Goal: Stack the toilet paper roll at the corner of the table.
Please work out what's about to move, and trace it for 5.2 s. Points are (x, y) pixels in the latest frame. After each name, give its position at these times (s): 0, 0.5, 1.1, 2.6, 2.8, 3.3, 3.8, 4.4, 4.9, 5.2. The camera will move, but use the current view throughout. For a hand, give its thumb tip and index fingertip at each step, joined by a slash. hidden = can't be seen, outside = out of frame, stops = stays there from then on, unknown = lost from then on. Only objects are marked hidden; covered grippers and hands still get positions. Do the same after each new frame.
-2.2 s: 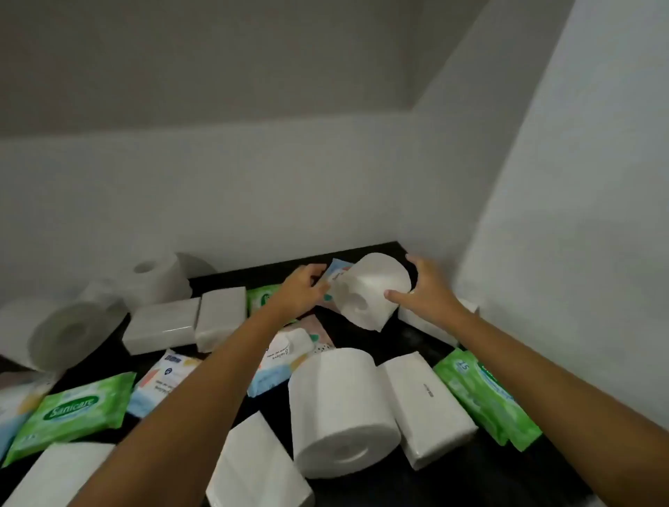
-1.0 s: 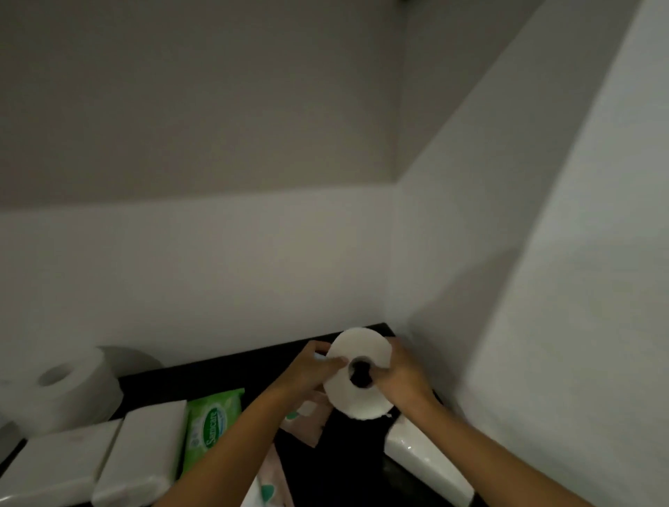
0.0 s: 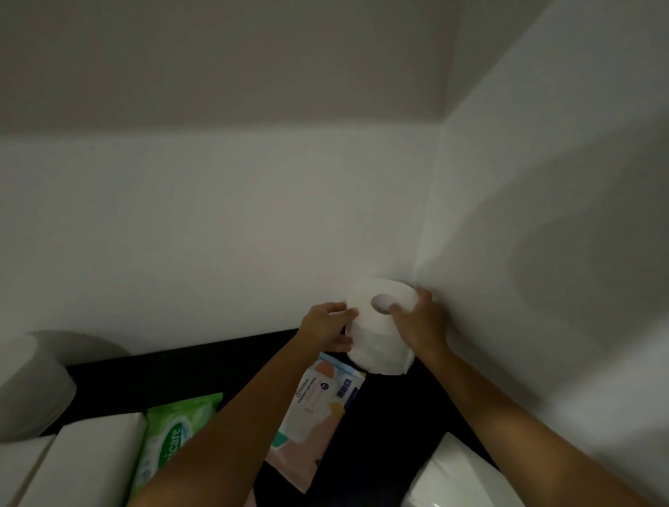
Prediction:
white toilet paper roll: outside outside outside (324, 380) (380, 315) (387, 275) (383, 277) (391, 275) (399, 275) (399, 275)
left hand: (357, 310)/(349, 309) (336, 340)/(334, 329) outside (350, 352)/(319, 322) (410, 314)/(384, 261) (386, 258)/(389, 255) (350, 249)/(361, 273) (345, 256)/(343, 285) (245, 334)/(253, 335) (104, 371)/(122, 362)
right hand: (392, 304)/(416, 290) (392, 313)/(420, 290) outside/(293, 463) (313, 451)/(356, 314) (333, 363)/(418, 246) (356, 298)/(399, 250) (389, 270)/(387, 271) (389, 294)/(415, 277) (328, 333)/(366, 305) (205, 365)/(254, 326)

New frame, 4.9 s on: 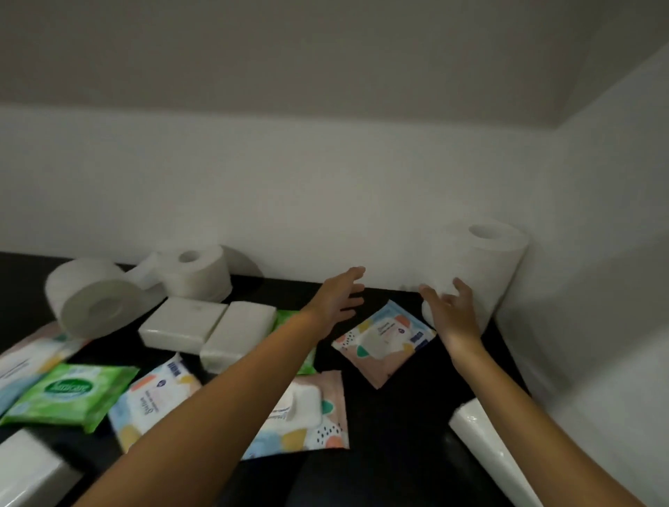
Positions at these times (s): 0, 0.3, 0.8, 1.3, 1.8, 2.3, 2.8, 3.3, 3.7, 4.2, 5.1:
white toilet paper roll: (195, 273) (195, 273) (195, 273) (195, 273) (195, 273) (195, 273) (195, 273) (203, 275) (233, 258) (366, 287) (403, 296)
pastel patterned wet wipes pack: (384, 342) (384, 342) (384, 342) (378, 348) (378, 376) (370, 427) (371, 415) (373, 403) stops
left hand: (363, 267)/(362, 274) (279, 265)/(282, 268) (235, 262)/(246, 262) (320, 299)/(328, 291) (306, 311)/(318, 304) (292, 308)/(305, 301) (180, 257)/(188, 247) (185, 259)/(166, 266) (218, 246)/(206, 239) (355, 270)/(346, 258) (396, 281)/(385, 270)
right hand: (422, 281)/(453, 272) (337, 278)/(366, 266) (289, 273)/(313, 269) (363, 310)/(382, 298) (346, 358)/(360, 334) (329, 381)/(344, 358) (231, 252)/(250, 238) (207, 255)/(228, 266) (241, 243)/(259, 249) (373, 272)/(389, 275) (407, 286)/(415, 286)

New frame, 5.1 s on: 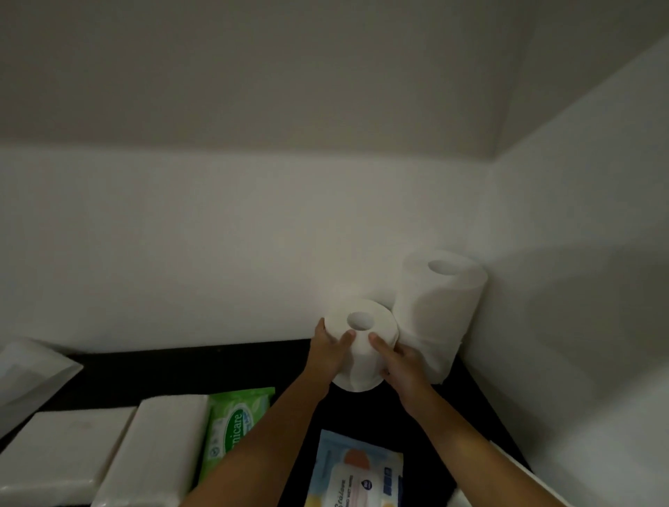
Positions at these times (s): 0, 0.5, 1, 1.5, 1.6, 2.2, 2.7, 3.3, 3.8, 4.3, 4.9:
white toilet paper roll with loose end: outside outside outside outside outside outside (53, 322) (273, 267) (290, 272) (334, 272) (357, 288)
left hand: (355, 333)/(339, 319) (293, 327)/(284, 320) (45, 347)/(69, 328) outside outside outside outside (189, 240)/(261, 239) (240, 247)/(283, 249) (342, 254)/(285, 262) (334, 264)/(324, 265)
right hand: (368, 336)/(374, 332) (349, 330)/(375, 329) (144, 342)/(196, 333) outside outside outside outside/(27, 325) (326, 310)/(314, 353) (358, 284)/(349, 282) (364, 259)/(409, 224) (333, 301)/(377, 253)

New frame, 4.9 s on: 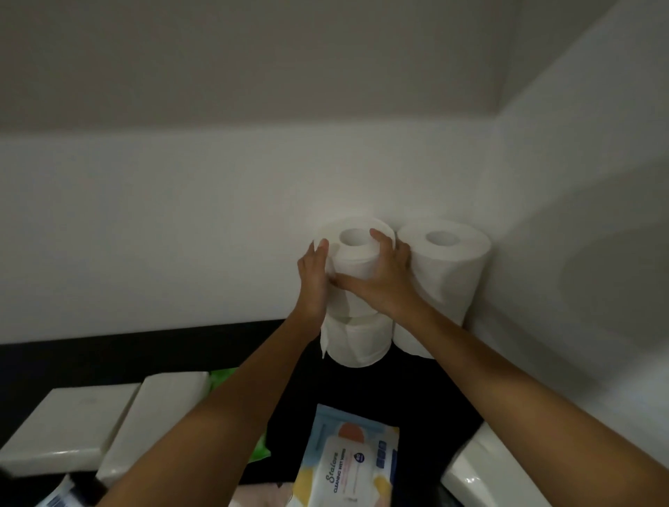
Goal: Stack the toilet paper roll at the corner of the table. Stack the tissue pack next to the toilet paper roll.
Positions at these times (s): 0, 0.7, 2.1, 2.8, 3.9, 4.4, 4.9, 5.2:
white tissue pack: (155, 420) (155, 420) (161, 431) (158, 371) (301, 360) (256, 362) (223, 380) (248, 354)
green Sanicare wipes pack: (235, 402) (235, 402) (235, 402) (235, 402) (235, 402) (191, 430) (143, 439) (143, 439)
left hand: (323, 239)/(317, 242) (294, 267)/(296, 269) (148, 481)/(180, 379) (161, 374)/(172, 352) (283, 354)/(287, 349) (239, 351)/(242, 350) (209, 364)/(207, 365) (225, 351)/(235, 343)
right hand: (324, 277)/(371, 226) (345, 281)/(383, 235) (211, 389)/(228, 367) (204, 392)/(206, 349) (293, 356)/(318, 348) (248, 355)/(280, 356) (221, 377)/(243, 372) (249, 348)/(271, 347)

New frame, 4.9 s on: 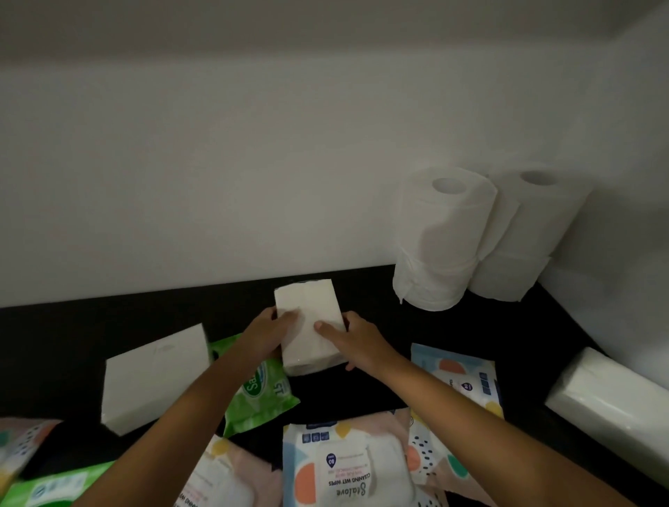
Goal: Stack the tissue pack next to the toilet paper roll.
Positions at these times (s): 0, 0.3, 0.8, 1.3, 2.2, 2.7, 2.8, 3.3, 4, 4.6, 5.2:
white tissue pack: (310, 325) (335, 300) (368, 296) (369, 291) (371, 301) stops
white tissue pack: (157, 377) (157, 377) (157, 377) (157, 377) (139, 385) (148, 355) (167, 341) (332, 304) (378, 265) (375, 266) (377, 282)
left hand: (297, 311)/(287, 313) (316, 297)/(318, 290) (356, 307)/(352, 288) (316, 297)/(313, 284) (122, 372)/(117, 367) (147, 335)/(135, 312) (163, 323)/(156, 295) (315, 266)/(308, 262) (364, 273)/(362, 265) (345, 272)/(337, 270) (469, 337)/(471, 329)
right hand: (318, 321)/(329, 318) (341, 294)/(353, 293) (366, 310)/(373, 288) (370, 300)/(389, 278) (180, 358)/(201, 332) (205, 331)/(237, 304) (226, 322)/(255, 298) (356, 309)/(361, 291) (393, 269)/(387, 275) (407, 269)/(400, 288) (554, 300)/(549, 291)

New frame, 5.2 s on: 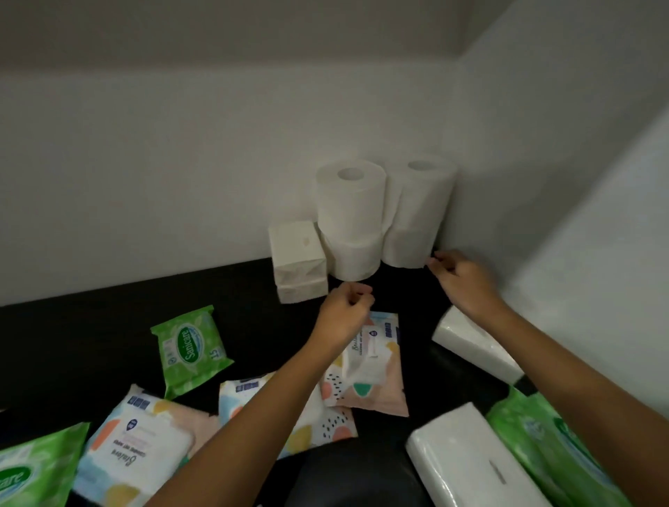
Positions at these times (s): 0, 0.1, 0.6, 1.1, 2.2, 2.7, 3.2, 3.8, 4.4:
white tissue pack: (477, 345) (477, 345) (480, 337) (465, 320) (287, 225) stops
white tissue pack: (473, 462) (473, 462) (473, 462) (473, 462) (473, 462) (473, 462) (473, 462) (473, 462) (471, 489)
left hand: (367, 292)/(371, 287) (396, 305)/(395, 302) (461, 338)/(454, 340) (445, 316)/(424, 301) (271, 227)/(277, 220) (276, 224)/(275, 216) (266, 248)/(252, 238) (400, 378)/(402, 372) (462, 476)/(417, 430)
right hand: (429, 259)/(431, 254) (444, 269)/(452, 260) (468, 310)/(475, 297) (459, 289)/(461, 285) (289, 237)/(295, 214) (294, 239)/(309, 219) (329, 256)/(349, 232) (454, 408)/(467, 365) (471, 470)/(480, 439)

